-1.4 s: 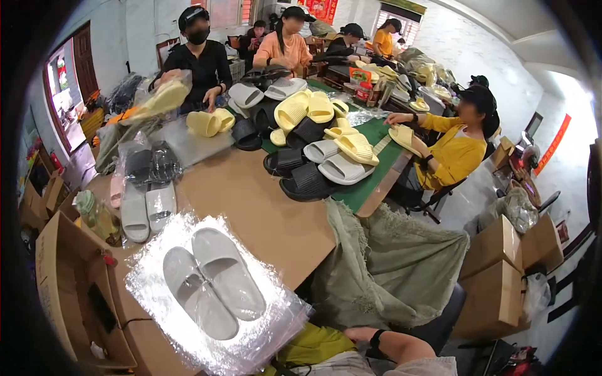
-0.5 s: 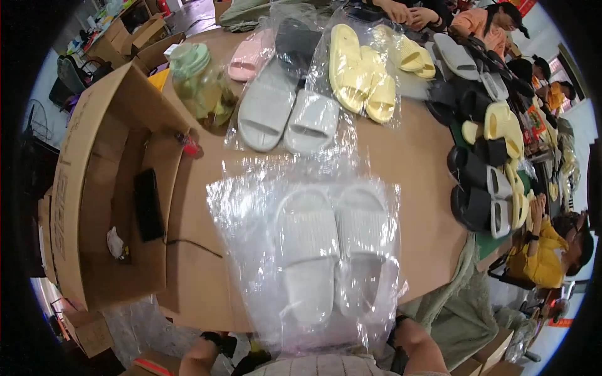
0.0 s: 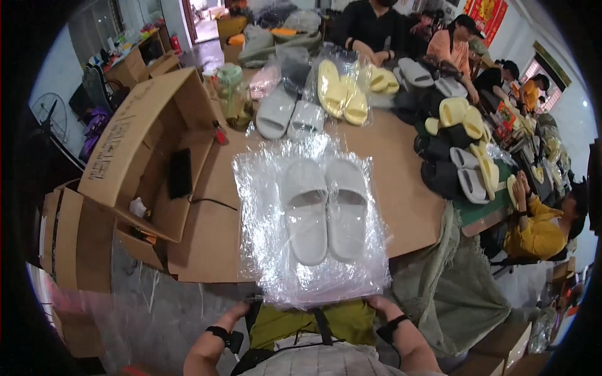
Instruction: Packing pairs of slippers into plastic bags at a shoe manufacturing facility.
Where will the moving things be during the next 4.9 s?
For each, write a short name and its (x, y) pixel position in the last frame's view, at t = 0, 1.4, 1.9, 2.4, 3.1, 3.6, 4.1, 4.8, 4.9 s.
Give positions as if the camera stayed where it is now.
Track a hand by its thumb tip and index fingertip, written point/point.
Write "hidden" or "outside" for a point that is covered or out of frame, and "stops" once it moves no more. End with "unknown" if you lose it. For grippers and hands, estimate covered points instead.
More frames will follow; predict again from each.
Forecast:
bagged pair of grey slippers: (325, 211) (325, 211) (325, 211) (329, 211) (321, 209) (321, 211) (322, 209) (474, 305) (459, 293)
left hand: (259, 299)/(260, 301) (267, 249)/(275, 231) (271, 248)/(275, 229) (272, 248)/(273, 226) (282, 255)/(277, 223) (279, 252)/(279, 228) (279, 252)/(278, 232) (292, 249)/(293, 233) (279, 253)/(279, 236)
right hand: (370, 298)/(367, 297) (412, 274)/(415, 259) (500, 87)/(497, 85) (325, 235)/(340, 235) (312, 210)/(329, 210) (318, 220)/(337, 214) (326, 210)/(333, 211) (471, 296)/(471, 294) (464, 296)/(459, 295)

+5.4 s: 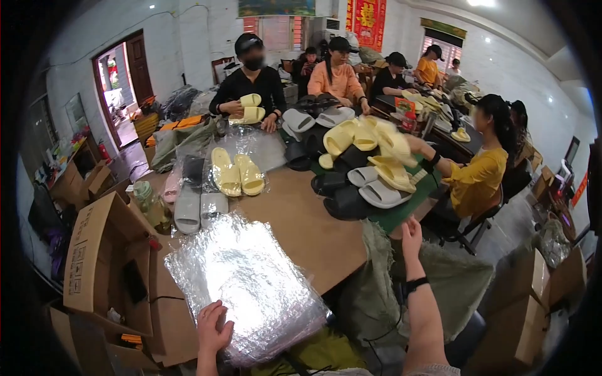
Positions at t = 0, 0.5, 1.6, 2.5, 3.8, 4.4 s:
grey slipper: (384, 196) (374, 195) (296, 241) (304, 223) (369, 290) (338, 318)
grey slipper: (365, 176) (365, 176) (325, 207) (326, 197) (381, 269) (350, 286)
left hand: (231, 325)/(224, 311) (233, 326)/(226, 313) (235, 324)/(228, 311) (236, 321)/(230, 308) (260, 326)/(247, 302) (278, 323)/(264, 297)
right hand: (406, 223)/(412, 218) (376, 201)/(389, 193) (335, 220)/(341, 207) (322, 218)/(330, 216) (383, 287)/(382, 278) (357, 310)/(353, 296)

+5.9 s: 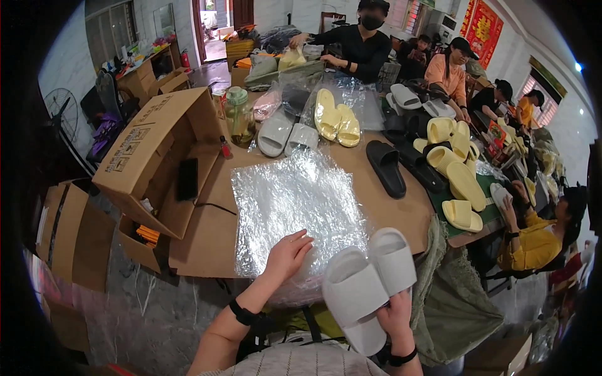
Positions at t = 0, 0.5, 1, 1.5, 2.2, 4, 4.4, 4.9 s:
grey slipper: (355, 299) (334, 299) (305, 215) (303, 226) (300, 223) (301, 224) (305, 228) (304, 228)
grey slipper: (394, 264) (362, 259) (348, 209) (343, 224) (340, 217) (341, 218) (345, 221) (342, 215)
clear plastic bag: (299, 224) (304, 226) (323, 228) (326, 236) (322, 227) (320, 229) (326, 231) (324, 226)
left hand: (310, 245)/(310, 241) (329, 267)/(334, 258) (324, 278)/(334, 269) (288, 252)/(282, 228) (279, 257)/(275, 230) (280, 257)/(275, 230) (281, 257)/(271, 227) (284, 259)/(275, 234)
right hand: (377, 301)/(382, 283) (346, 287)/(355, 284) (322, 222)/(331, 220) (324, 318)/(315, 295) (305, 236)/(326, 230) (309, 235)/(326, 228) (313, 238)/(326, 236) (318, 220)/(325, 222)

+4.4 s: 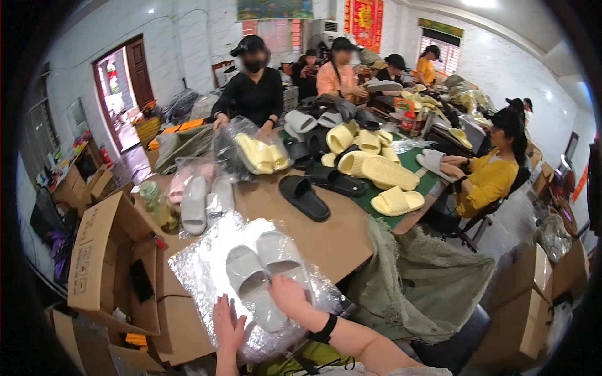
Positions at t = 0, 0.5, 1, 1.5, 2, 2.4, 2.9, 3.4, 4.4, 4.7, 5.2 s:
grey slipper: (254, 285) (253, 285) (296, 280) (294, 274) (334, 258) (446, 271) hidden hidden hidden hidden hidden
grey slipper: (285, 264) (280, 260) (327, 262) (326, 257) (346, 245) (466, 262) hidden hidden hidden hidden hidden
clear plastic bag: (273, 280) (269, 277) (314, 279) (313, 273) (339, 259) (452, 268) hidden hidden hidden hidden hidden
black slipper: (304, 197) (304, 197) (304, 197) (304, 197) (304, 197) (304, 197) (304, 197) (305, 201) (259, 261) (264, 259) (264, 259)
black slipper: (336, 181) (336, 181) (336, 181) (336, 181) (336, 181) (336, 181) (336, 181) (336, 181) (336, 181) (289, 220) (288, 220)
left hand: (246, 318)/(224, 296) (250, 319)/(232, 301) (251, 319)/(232, 300) (249, 319)/(231, 301) (251, 318)/(233, 301) (253, 319)/(235, 301) (249, 320)/(231, 304) (253, 318)/(235, 301) stops
right hand: (265, 290)/(275, 284) (261, 274)/(268, 272) (313, 269)/(317, 271) (302, 269)/(315, 265) (351, 257)/(349, 254) (451, 270)/(450, 266) (402, 250)/(410, 244) (311, 228)/(315, 217) (286, 283)/(287, 274) (285, 234)/(289, 218) (279, 229)/(283, 224)

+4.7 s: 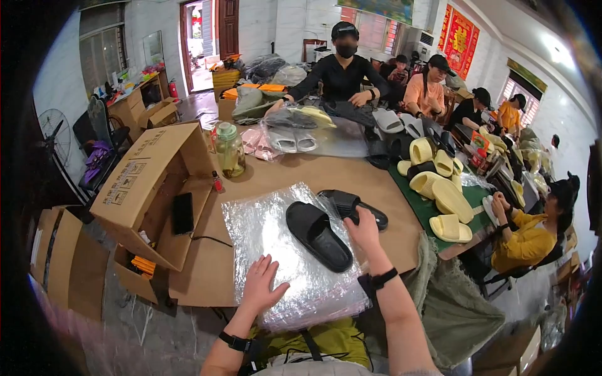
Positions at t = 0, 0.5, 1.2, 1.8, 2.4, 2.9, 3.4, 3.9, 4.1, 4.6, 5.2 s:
black slipper: (319, 236) (319, 236) (340, 225) (322, 264) (389, 287) (372, 302) (337, 315) (296, 263) (297, 255) (289, 262) (288, 254)
black slipper: (353, 209) (353, 208) (365, 206) (352, 247) (409, 274) (399, 281) (366, 290) (332, 253) (331, 247) (324, 260) (325, 247)
clear plastic bag: hidden hidden hidden (293, 257) (293, 257) (295, 259) (296, 259) (309, 262) (312, 262) (307, 266) (303, 256)
right hand: (347, 219)/(357, 206) (346, 213)/(351, 210) (354, 219)/(361, 219) (333, 258)/(342, 259) (403, 286)/(407, 292) (391, 302)/(395, 298) (350, 313)/(361, 312) (315, 271)/(321, 272) (312, 259)/(321, 251) (331, 312)/(326, 306) (298, 248)/(306, 249)

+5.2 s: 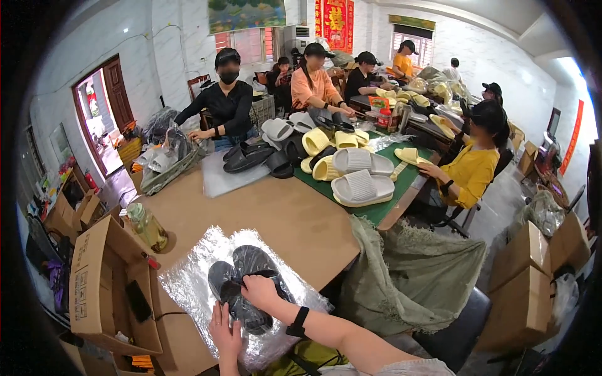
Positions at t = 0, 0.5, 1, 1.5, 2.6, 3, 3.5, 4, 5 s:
black slipper: (235, 296) (292, 285) (452, 264) hidden hidden hidden hidden hidden hidden
black slipper: (262, 275) (320, 268) (460, 252) hidden hidden hidden hidden hidden hidden
clear plastic bag: (250, 291) (307, 281) (453, 263) hidden hidden hidden hidden hidden hidden
pair of grey ribbed slippers: (363, 176) (363, 176) (363, 176) (363, 176) (332, 186) (282, 224) (282, 224) (282, 224) hidden
pair of yellow slippers: hidden hidden hidden hidden (356, 176) (356, 176) (348, 190) (277, 199) (254, 238)
left hand: (240, 323)/(224, 304) (244, 321)/(227, 306) (251, 317)/(235, 302) (258, 314)/(243, 298) (244, 327)/(227, 313) (246, 325)/(228, 312) (243, 328)/(226, 313) (244, 325)/(226, 310) (247, 320)/(229, 308)
right hand: (241, 287)/(249, 285) (304, 277)/(313, 277) (452, 265)/(447, 262) (422, 283)/(420, 286) (315, 196)/(334, 183) (298, 195)/(306, 181) (340, 189)/(362, 178) (258, 207)/(275, 187) (264, 234)/(285, 205)

